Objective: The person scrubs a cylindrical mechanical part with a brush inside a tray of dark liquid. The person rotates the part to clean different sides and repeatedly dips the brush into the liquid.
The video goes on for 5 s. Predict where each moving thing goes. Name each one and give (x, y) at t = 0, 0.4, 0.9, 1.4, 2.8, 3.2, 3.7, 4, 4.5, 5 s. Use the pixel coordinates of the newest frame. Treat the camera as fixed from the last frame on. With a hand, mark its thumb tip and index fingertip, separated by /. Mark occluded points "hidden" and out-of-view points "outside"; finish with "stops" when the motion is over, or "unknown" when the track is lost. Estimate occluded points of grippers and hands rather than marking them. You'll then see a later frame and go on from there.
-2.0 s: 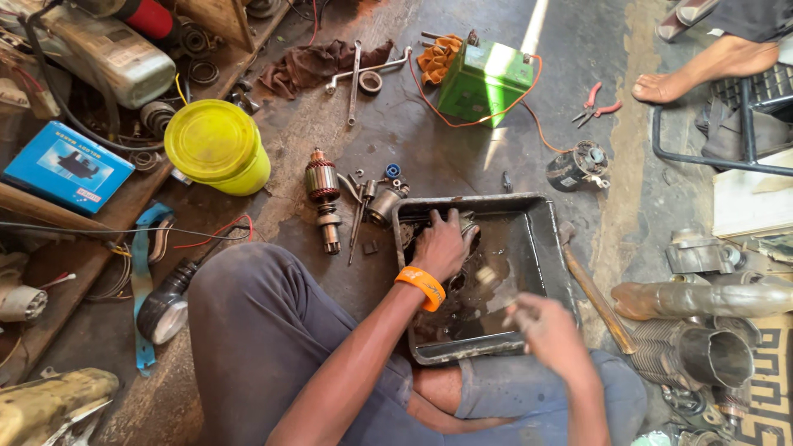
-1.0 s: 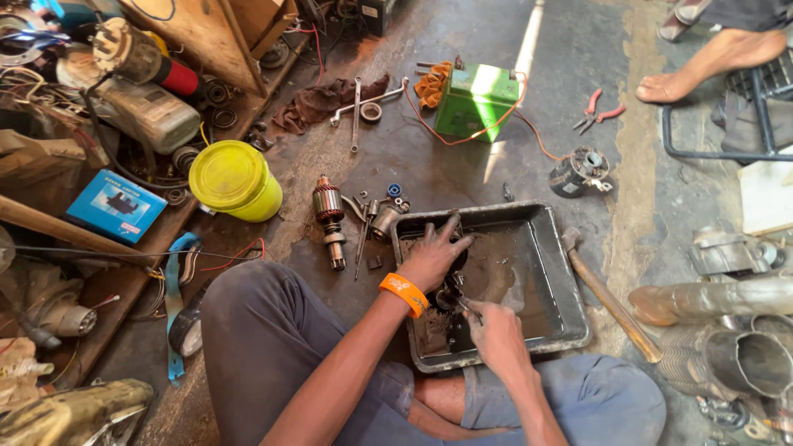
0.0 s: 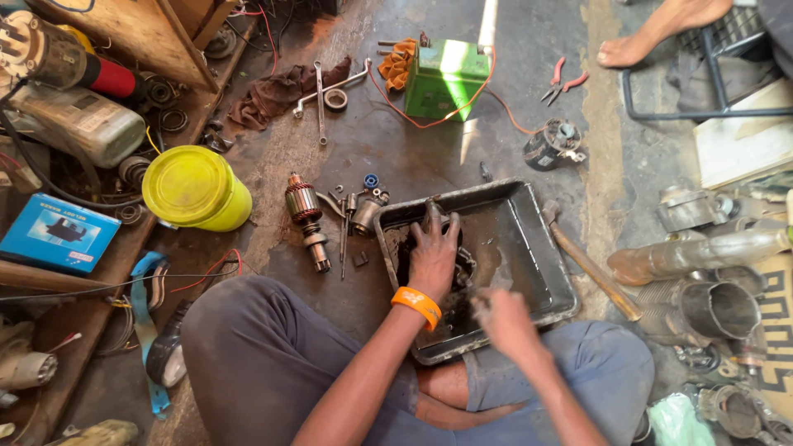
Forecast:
cylindrical metal motor housing: (456, 263) (455, 264) (447, 243) (444, 249) (461, 247) (460, 241) (466, 241) (464, 243) stops
small cleaning brush: (472, 301) (472, 302) (506, 293) (482, 283) (486, 287) (487, 274) (488, 271) (483, 266) (505, 290) (493, 271)
left hand: (436, 249)/(450, 210) (437, 252)/(452, 214) (430, 255)/(462, 220) (425, 254)/(443, 211) (441, 251)/(461, 218) (441, 250)/(464, 212) (450, 250)/(475, 214) (444, 252)/(473, 214) (447, 259)/(467, 207) (443, 256)/(475, 215)
right hand: (478, 300)/(476, 292) (476, 296)/(477, 286) (510, 306)/(501, 289) (502, 294)/(493, 284) (493, 300)/(488, 294) (495, 290)/(493, 278) (498, 285)/(494, 270) (493, 284)/(490, 272) (515, 302)/(514, 295) (497, 279)/(498, 271)

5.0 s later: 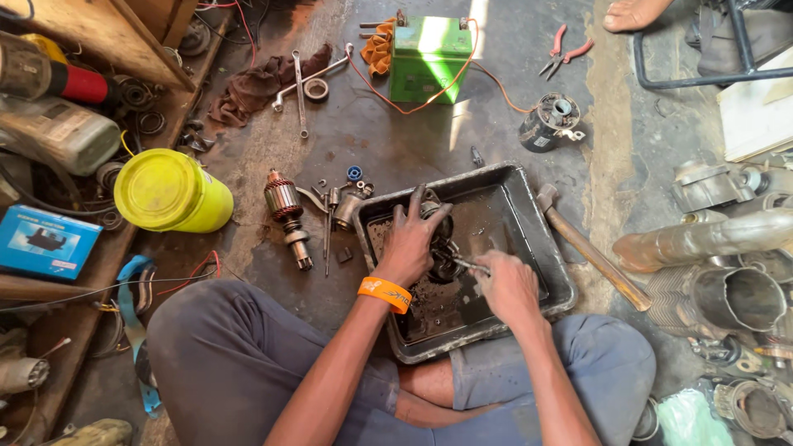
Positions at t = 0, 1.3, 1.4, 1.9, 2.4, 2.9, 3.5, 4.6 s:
cylindrical metal motor housing: (440, 242) (449, 233) (448, 232) (452, 237) (450, 236) (449, 226) (457, 239) (443, 245)
small cleaning brush: (471, 265) (463, 252) (454, 251) (461, 245) (462, 248) (468, 282) (465, 268) (487, 276)
left hand: (417, 251)/(448, 206) (417, 252)/(434, 205) (416, 252)/(430, 205) (415, 249)/(433, 212) (416, 247)/(433, 207) (423, 252)/(421, 208) (421, 255)/(430, 218) (438, 243)/(475, 221)
right hand: (475, 273)/(477, 264) (464, 257)/(469, 243) (452, 255)/(454, 242) (461, 249)/(465, 239) (465, 252)/(472, 242) (479, 285)/(478, 276) (463, 268)/(461, 255) (496, 284)/(501, 272)

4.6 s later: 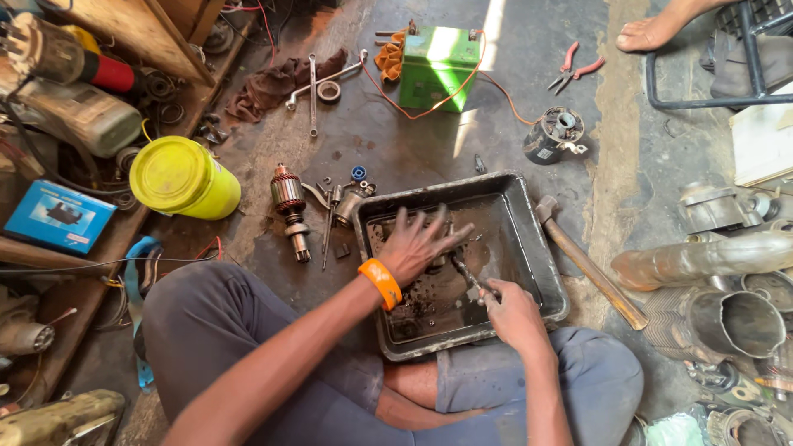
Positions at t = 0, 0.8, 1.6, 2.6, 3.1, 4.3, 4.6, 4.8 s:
cylindrical metal motor housing: (434, 245) (446, 212) (425, 202) (427, 200) (447, 207) (441, 214) (453, 216) (432, 213)
small cleaning brush: (475, 280) (463, 293) (471, 255) (484, 278) (462, 272) (474, 279) (456, 280) (471, 274)
left hand: (429, 244)/(467, 224) (429, 217)/(462, 198) (434, 232)/(414, 174) (431, 236)/(413, 173) (445, 244)/(440, 189) (423, 219)/(451, 197) (427, 219)/(458, 200) (414, 221)/(446, 195)
right hand: (483, 289)/(490, 278) (461, 282)/(454, 271) (476, 280)/(482, 260) (486, 298)/(498, 277) (452, 277)/(447, 258) (462, 288)/(467, 270) (454, 293)/(448, 280) (467, 270)/(470, 254)

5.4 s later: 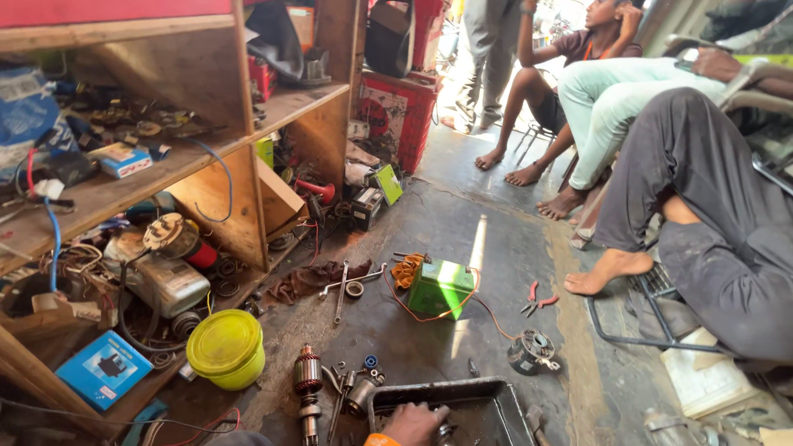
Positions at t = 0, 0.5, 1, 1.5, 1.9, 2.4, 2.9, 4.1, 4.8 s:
cylindrical metal motor housing: (439, 430) (436, 413) (428, 418) (428, 414) (421, 401) (426, 417) (438, 407) (443, 404) (455, 417)
left hand: (436, 435)/(442, 409) (444, 421)/(451, 393) (432, 422)/(447, 393) (432, 421)/(447, 408) (433, 420)/(449, 410) (427, 422)/(442, 399) (427, 432)/(463, 410) outside/(454, 393) (426, 439)/(460, 403)
right hand: (456, 414)/(459, 403) (462, 438)/(465, 427) outside outside outside outside outside outside outside

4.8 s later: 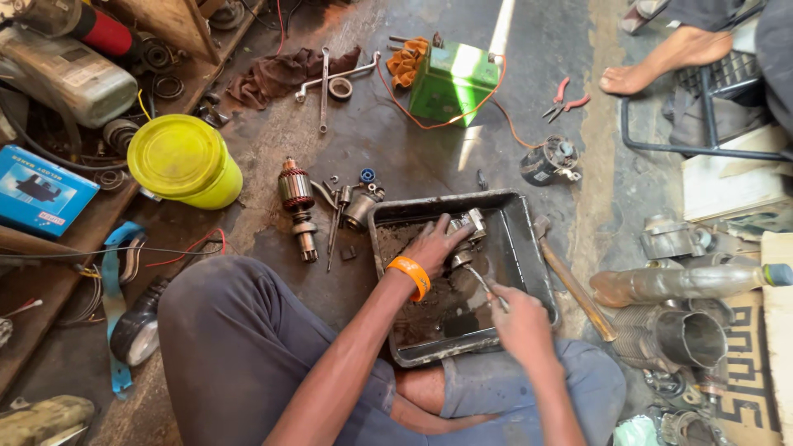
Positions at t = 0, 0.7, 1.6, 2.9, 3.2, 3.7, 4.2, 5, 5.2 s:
cylindrical metal motor housing: (465, 235) (467, 233) (464, 226) (466, 227) (464, 227) (428, 241) (464, 206) (423, 213) (419, 210)
small cleaning brush: (486, 287) (474, 300) (464, 297) (463, 288) (475, 295) (468, 296) (471, 290) (441, 282) (445, 268)
left hand: (434, 256)/(474, 223) (439, 258)/(475, 222) (436, 252)/(474, 218) (438, 244)/(472, 218) (451, 261)/(469, 218) (473, 221)/(467, 203) (474, 229)/(461, 184) (448, 224)/(405, 184) (437, 223)/(390, 183)
right hand: (494, 300)/(495, 288) (473, 301)/(466, 293) (472, 308)/(469, 299) (464, 294)/(457, 281) (483, 309)/(481, 299) (480, 306)/(469, 296) (480, 300)/(479, 289) (444, 280)/(440, 283) (447, 279)/(447, 267)

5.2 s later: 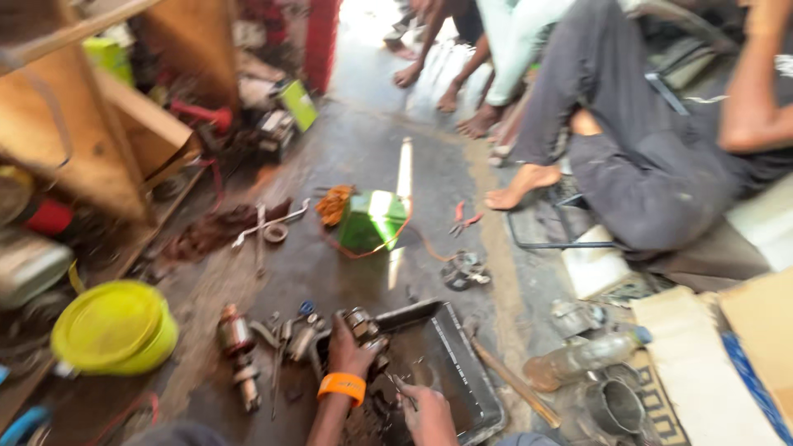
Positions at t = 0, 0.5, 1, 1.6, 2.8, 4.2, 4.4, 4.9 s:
cylindrical metal motor housing: (364, 334) (370, 333) (375, 349) (383, 343) (389, 347) (418, 383) stops
small cleaning brush: (399, 388) (403, 377) (418, 400) (414, 383) (414, 389) (418, 410) (425, 400) (416, 394)
left hand: (383, 344)/(334, 314) (388, 341)/(342, 318) (381, 355)/(337, 320) (382, 348)/(347, 332) (382, 352)/(356, 339) (427, 339)/(419, 305) (431, 335)/(424, 304) (423, 331)/(414, 309)
right hand: (403, 399)/(401, 386) (397, 382)/(401, 380) (432, 413)/(433, 404) (425, 393)/(419, 387) (416, 392)/(416, 386) (434, 414)/(427, 399) (436, 404)/(433, 392) (420, 399)/(414, 396)

